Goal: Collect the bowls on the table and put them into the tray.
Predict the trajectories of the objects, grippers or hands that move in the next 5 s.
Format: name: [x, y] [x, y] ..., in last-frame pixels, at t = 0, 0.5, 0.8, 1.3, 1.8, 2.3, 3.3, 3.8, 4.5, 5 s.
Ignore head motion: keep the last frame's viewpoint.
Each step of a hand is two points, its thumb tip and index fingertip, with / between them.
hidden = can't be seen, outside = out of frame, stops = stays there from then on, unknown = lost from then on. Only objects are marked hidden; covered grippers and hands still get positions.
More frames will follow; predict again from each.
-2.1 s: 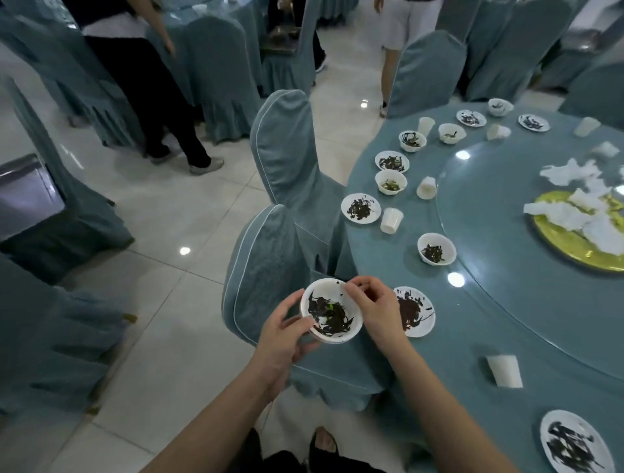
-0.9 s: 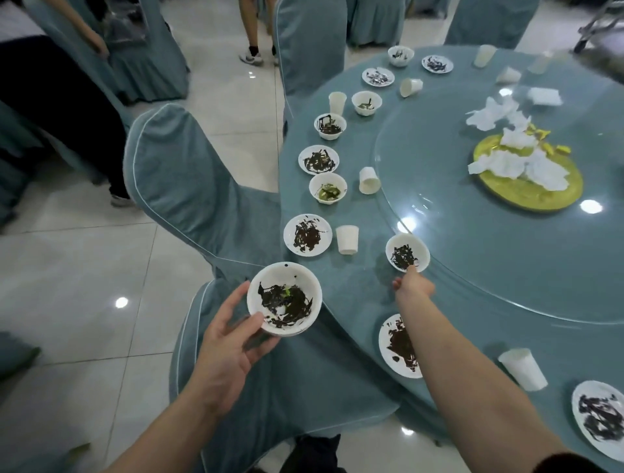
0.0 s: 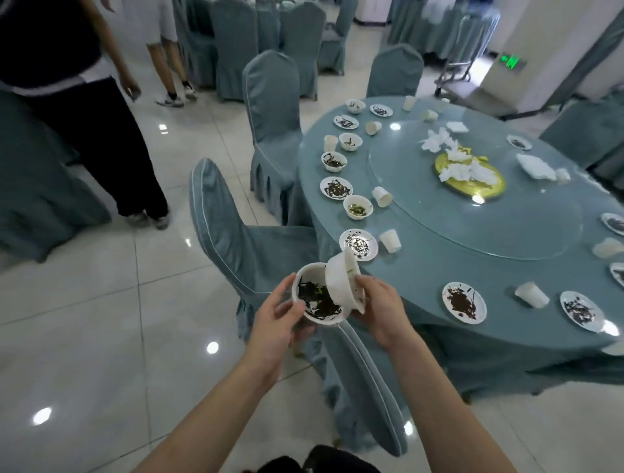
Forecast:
white bowl with dark sauce: [345, 281] [270, 276] [258, 222] [284, 152] [273, 141] [221, 122] hidden hidden hidden hidden
white bowl with green sauce: [358, 207] [358, 207] [358, 207] [358, 207] [351, 203] [266, 161] [201, 93] [235, 82] [286, 79] [314, 91]
left hand: [305, 304]/[300, 277] [251, 278]/[252, 263] [247, 234]/[243, 216] [270, 173]/[270, 161] [260, 164]/[261, 153] [218, 138]/[225, 125] [181, 74]/[187, 70] [221, 65]/[227, 62] [278, 65]/[285, 63] [307, 78]/[314, 77]
right hand: [355, 279]/[348, 282] [296, 264]/[298, 261] [277, 217]/[281, 217] [343, 199]/[341, 204] [341, 210]/[344, 212] [267, 152]/[262, 154] [210, 87]/[214, 90] [243, 75]/[245, 79] [306, 137]/[305, 140] [327, 157]/[324, 162]

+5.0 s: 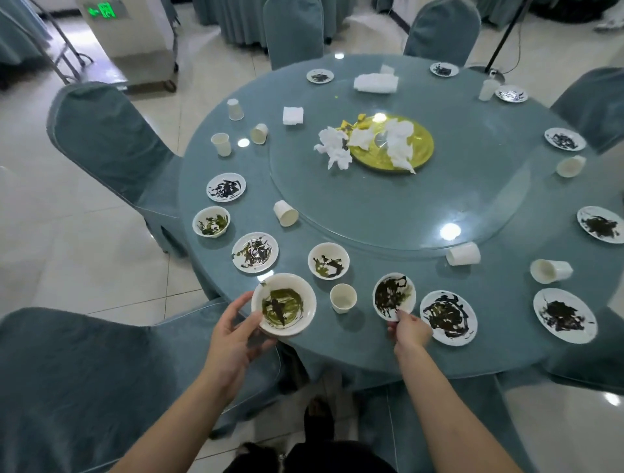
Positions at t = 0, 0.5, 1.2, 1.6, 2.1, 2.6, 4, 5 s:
white bowl with green sauce: [284, 304] [293, 281] hidden hidden hidden hidden hidden hidden
white bowl with dark sauce streaks: [394, 296] [321, 266] [281, 283] [267, 284] [245, 281] [206, 293] hidden hidden
white bowl with green and dark smears: [329, 261] [329, 261] [329, 261] [329, 261] [329, 261] [260, 255] outside outside
left hand: [262, 313]/[258, 294] [276, 285]/[276, 264] [260, 288]/[254, 266] [251, 294]/[242, 271] [229, 294]/[220, 273] [186, 308]/[173, 284] outside outside
right hand: [396, 315]/[395, 321] [331, 258]/[325, 262] [297, 264]/[299, 260] [297, 256]/[299, 256] [344, 262]/[345, 265] [265, 253]/[262, 259] outside outside

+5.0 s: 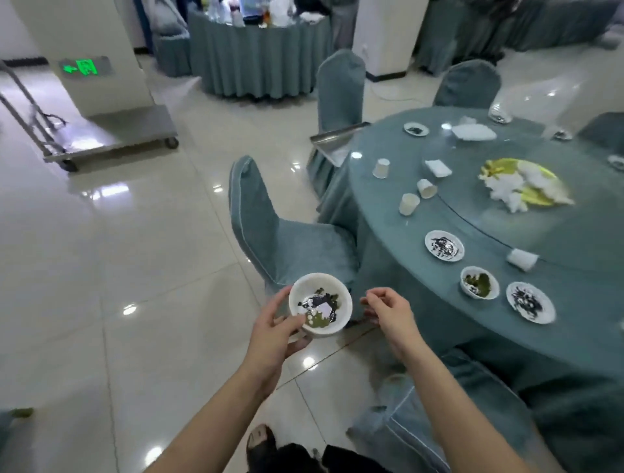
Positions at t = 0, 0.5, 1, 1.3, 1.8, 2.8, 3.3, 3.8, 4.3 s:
white bowl with green and dark smears: [320, 304] [373, 253] [426, 218] [440, 215] [446, 207] hidden hidden hidden hidden
white bowl with thick green sauce: [479, 283] [479, 283] [479, 283] [482, 283] [459, 224] [261, 166] [183, 134] [188, 84] [240, 64]
left hand: [308, 320]/[300, 290] [358, 265]/[359, 241] [410, 229]/[412, 211] [422, 224]/[423, 208] [429, 216]/[431, 200] [247, 164]/[250, 158] [171, 138]/[173, 133] [177, 84]/[180, 82] [234, 65]/[237, 63]
right hand: [369, 297]/[365, 298] [448, 299]/[444, 297] [491, 293]/[489, 301] [485, 296]/[482, 300] [467, 221]/[458, 223] [280, 163]/[280, 157] [202, 130]/[202, 129] [206, 88]/[206, 89] [255, 70]/[256, 70]

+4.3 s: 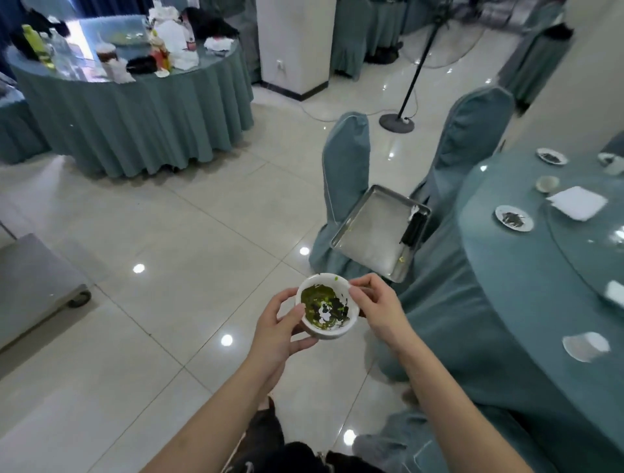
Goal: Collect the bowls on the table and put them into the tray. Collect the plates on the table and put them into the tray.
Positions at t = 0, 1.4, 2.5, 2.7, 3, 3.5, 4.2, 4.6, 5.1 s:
white bowl with thick green sauce: [327, 305] [405, 172] [408, 201] stops
white plate with dark sauce and yellow specks: [514, 217] [514, 217] [514, 217] [514, 217] [514, 217] [514, 217] [514, 217] [517, 218] [496, 176]
left hand: [304, 306]/[304, 293] [394, 171]/[395, 167] [400, 201]/[400, 198] [399, 200]/[399, 197] [403, 195]/[398, 193] [443, 174]/[446, 175] [500, 205]/[498, 207] [501, 204]/[503, 206] [482, 165]/[488, 157]
right hand: [350, 290]/[349, 288] [432, 177]/[431, 177] [420, 202]/[419, 201] [420, 202]/[419, 202] [420, 196]/[419, 196] [462, 185]/[464, 184] [535, 229]/[538, 234] [530, 230]/[531, 231] [513, 186]/[514, 184]

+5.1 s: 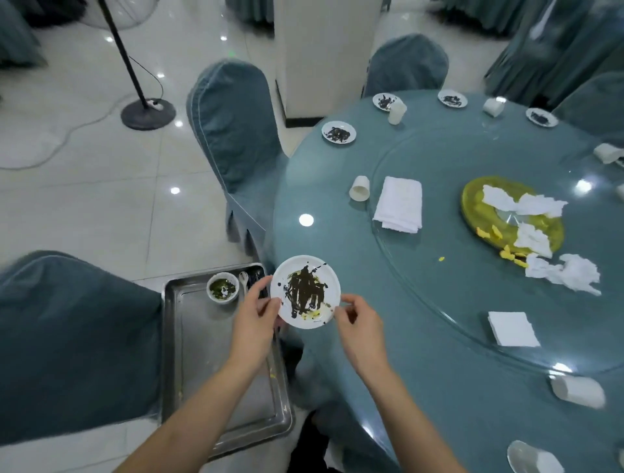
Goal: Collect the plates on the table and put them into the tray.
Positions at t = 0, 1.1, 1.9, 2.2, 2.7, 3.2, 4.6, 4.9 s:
white plate with dark sauce and yellow specks: [305, 291] outside outside outside [109, 40] [199, 21] [331, 28] [338, 32]
white plate with dark sauce: [338, 133] [338, 133] [338, 133] [338, 133] [338, 133] [338, 133] [335, 122] [346, 88]
left hand: [276, 301]/[275, 279] outside outside outside [81, 29]/[90, 23] [181, 8]/[189, 3] [328, 14]/[337, 12] [337, 18]/[347, 19]
right hand: [338, 308]/[337, 300] outside outside outside/[14, 85] [140, 46]/[149, 48] [222, 34]/[228, 39] [318, 111]/[318, 112] [327, 80]/[329, 77]

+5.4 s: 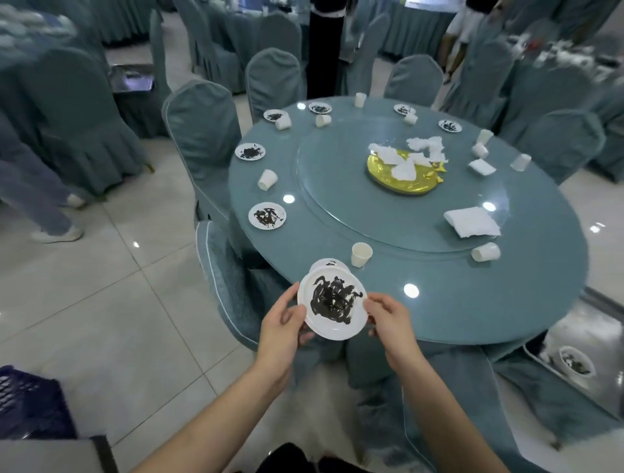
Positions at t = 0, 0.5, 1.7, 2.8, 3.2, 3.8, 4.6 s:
white plate with dark sauce: [332, 302] [258, 291] [222, 203] hidden hidden hidden hidden
white plate with brown-green sauce: [330, 265] [330, 265] [272, 221] [165, 163] [197, 154] [196, 123] hidden
white plate with dark sauce streaks: [267, 216] [267, 216] [267, 216] [267, 216] [269, 210] [203, 133] [172, 96]
left hand: [305, 308]/[302, 285] [235, 299]/[231, 279] [207, 200]/[209, 186] [136, 149]/[140, 142] [176, 139]/[180, 133] [181, 114]/[187, 107] [157, 87]/[162, 82]
right hand: [366, 303]/[361, 299] [320, 296]/[316, 295] [279, 222]/[277, 225] [250, 222]/[251, 227] [264, 219]/[262, 221] [217, 139]/[214, 141] [219, 138]/[219, 141]

